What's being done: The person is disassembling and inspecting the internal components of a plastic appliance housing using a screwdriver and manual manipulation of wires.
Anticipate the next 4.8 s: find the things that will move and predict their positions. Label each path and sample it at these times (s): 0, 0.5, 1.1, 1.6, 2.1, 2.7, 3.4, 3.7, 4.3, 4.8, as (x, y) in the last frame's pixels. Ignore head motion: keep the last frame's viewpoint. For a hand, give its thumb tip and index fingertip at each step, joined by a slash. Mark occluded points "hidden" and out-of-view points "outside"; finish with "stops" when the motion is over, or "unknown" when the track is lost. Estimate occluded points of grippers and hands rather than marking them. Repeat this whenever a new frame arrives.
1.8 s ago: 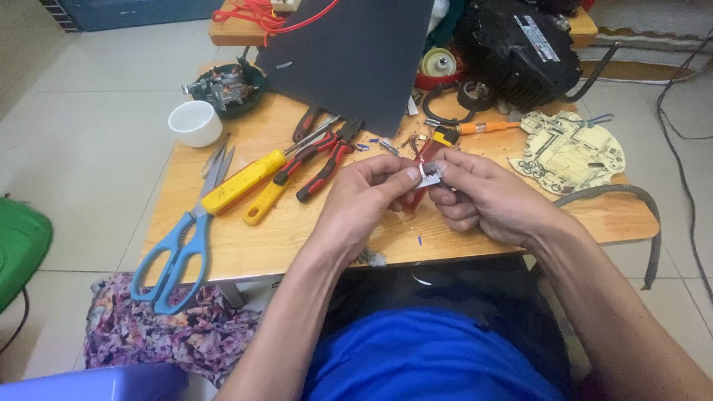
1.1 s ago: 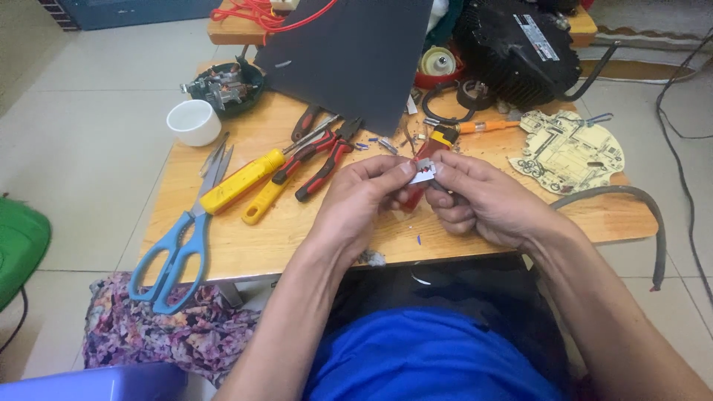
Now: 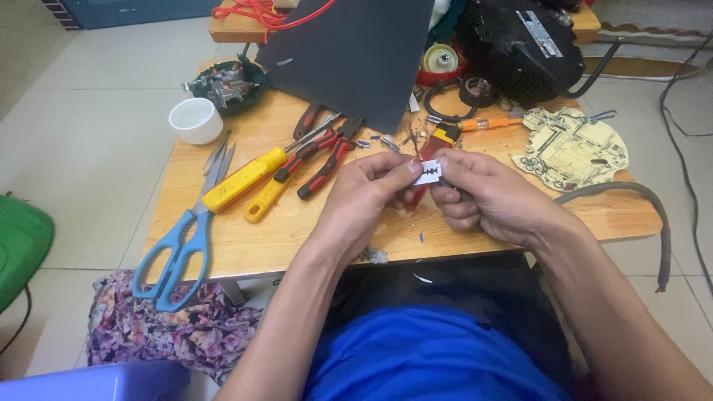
gray electrical cable: (608, 186) (610, 185) (611, 186) (612, 184) (612, 185) (607, 204) (607, 212) (609, 209) (611, 174) (610, 170)
razor blade: (427, 173) (427, 169) (434, 167) (433, 165) (421, 159) hidden hidden hidden hidden hidden
left hand: (422, 168)/(424, 165) (421, 165)/(426, 165) (425, 161)/(428, 163) (425, 161)/(425, 156) (408, 153)/(409, 146) (375, 178)/(372, 170) (416, 166)/(431, 155) (416, 154)/(421, 147) (408, 171)/(411, 167) (435, 178)/(440, 167)
right hand: (439, 166)/(414, 170) (440, 162)/(412, 160) (435, 156)/(425, 169) (440, 154)/(431, 169) (445, 152)/(436, 170) (435, 154)/(423, 162) (416, 182)/(424, 207) (424, 170)/(425, 204) (446, 160)/(436, 165) (442, 168)/(440, 185)

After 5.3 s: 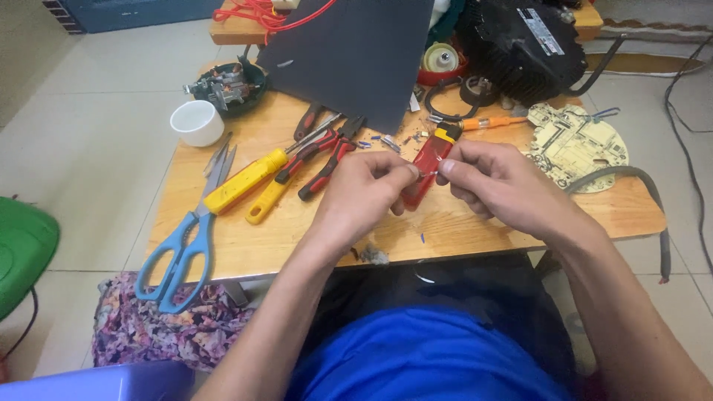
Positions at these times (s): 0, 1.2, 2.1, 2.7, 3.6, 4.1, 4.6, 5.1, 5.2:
left hand: (408, 173)/(419, 186) (414, 188)/(424, 206) (426, 173)/(419, 170) (435, 172)/(413, 163) (418, 164)/(421, 179) (426, 173)/(421, 179) (431, 170)/(417, 168) (423, 164)/(422, 165) (425, 168)/(427, 170)
right hand: (444, 166)/(447, 189) (447, 159)/(448, 183) (455, 145)/(450, 171) (458, 141)/(451, 168) (450, 143)/(447, 170) (456, 139)/(450, 168) (460, 134)/(455, 161) (464, 134)/(459, 163) (464, 131)/(460, 158)

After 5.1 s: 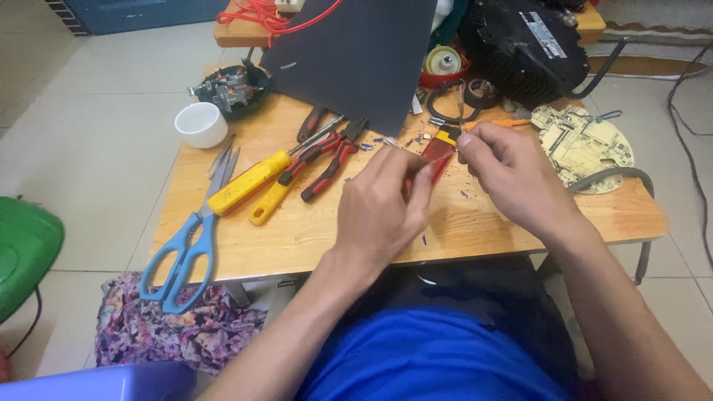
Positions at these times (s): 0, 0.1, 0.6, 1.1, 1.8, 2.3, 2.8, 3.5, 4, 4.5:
left hand: (426, 167)/(424, 168) (428, 171)/(430, 173) (424, 161)/(433, 173) (442, 165)/(433, 162) (428, 159)/(421, 159) (448, 163)/(445, 157) (448, 153)/(457, 161) (445, 162)/(439, 161) (446, 156)/(449, 165) (436, 168)/(438, 159)
right hand: (467, 138)/(461, 166) (467, 134)/(463, 161) (477, 132)/(466, 156) (476, 130)/(465, 158) (475, 129)/(467, 155) (464, 136)/(459, 158) (461, 130)/(457, 149) (463, 140)/(462, 163) (461, 134)/(456, 149) (475, 130)/(469, 154)

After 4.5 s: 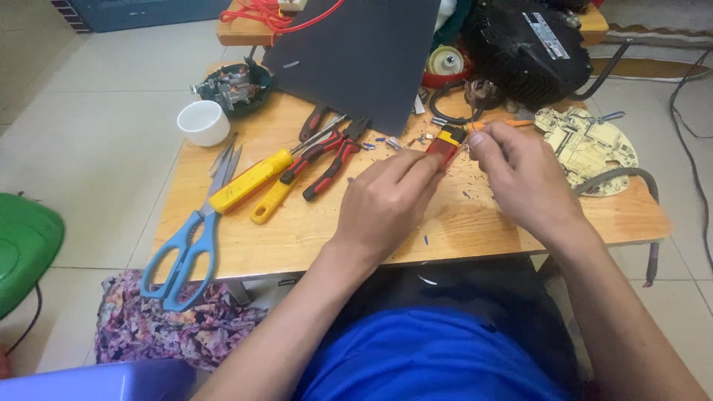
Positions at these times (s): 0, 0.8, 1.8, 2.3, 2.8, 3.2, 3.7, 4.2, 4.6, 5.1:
left hand: (438, 169)/(440, 161) (437, 169)/(450, 173) (441, 167)/(446, 175) (433, 171)/(433, 175) (440, 162)/(438, 151) (438, 174)/(441, 178) (434, 177)/(443, 176) (440, 161)/(435, 165) (438, 181)/(442, 183) (440, 164)/(427, 140)
right hand: (477, 132)/(471, 156) (470, 131)/(469, 152) (469, 131)/(465, 153) (471, 136)/(466, 156) (470, 167)/(481, 195) (468, 183)/(472, 211) (455, 166)/(447, 162) (462, 163)/(451, 181) (455, 171)/(445, 162) (453, 167)/(443, 175)

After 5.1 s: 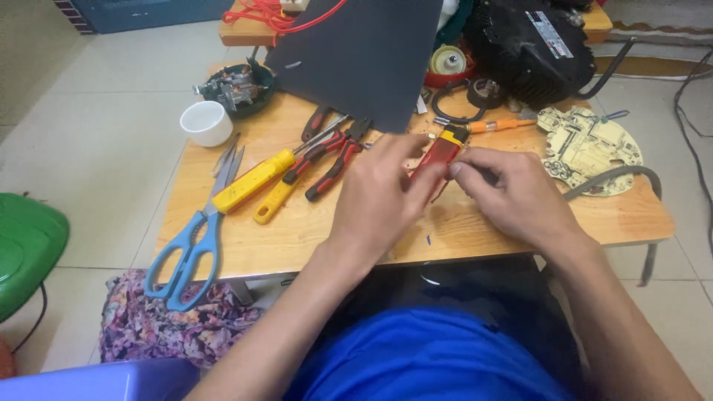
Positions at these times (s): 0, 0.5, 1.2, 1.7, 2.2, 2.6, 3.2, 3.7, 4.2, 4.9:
left hand: (442, 165)/(429, 141) (433, 164)/(439, 161) (418, 172)/(434, 154) (430, 170)/(429, 165) (436, 172)/(440, 181) (427, 188)/(433, 162) (439, 171)/(451, 178) (428, 171)/(425, 163) (431, 172)/(440, 178) (435, 170)/(427, 167)
right hand: (455, 168)/(445, 176) (462, 158)/(446, 165) (457, 158)/(444, 158) (456, 158)/(444, 161) (458, 154)/(448, 154) (460, 152)/(449, 156) (461, 147)/(454, 150) stops

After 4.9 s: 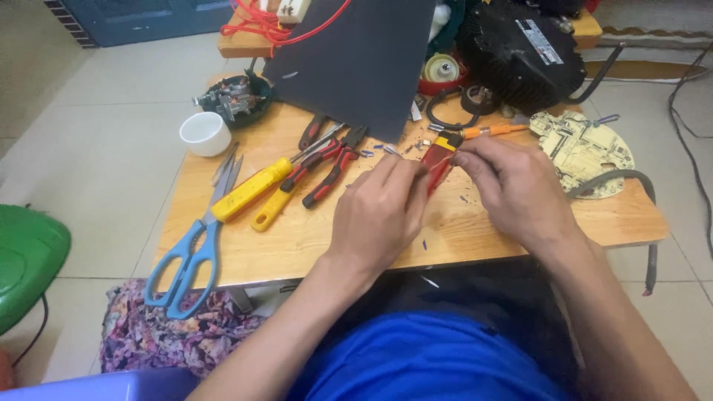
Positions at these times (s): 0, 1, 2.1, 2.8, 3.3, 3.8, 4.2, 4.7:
gray electrical cable: (613, 175) (612, 174) (611, 173) (611, 172) (614, 171) (608, 176) (603, 176) (588, 166)
left hand: (429, 176)/(422, 174) (431, 179)/(422, 174) (430, 175)/(440, 187) (428, 168)/(442, 173) (429, 167)/(437, 175) (442, 183)/(431, 168) (420, 180)/(426, 171) (384, 155)/(392, 162)
right hand: (458, 154)/(450, 156) (462, 148)/(456, 153) (457, 151)/(452, 156) (459, 149)/(454, 151) (462, 147)/(454, 151) (461, 151)/(452, 153) (448, 160)/(438, 170) (441, 179)/(436, 180)

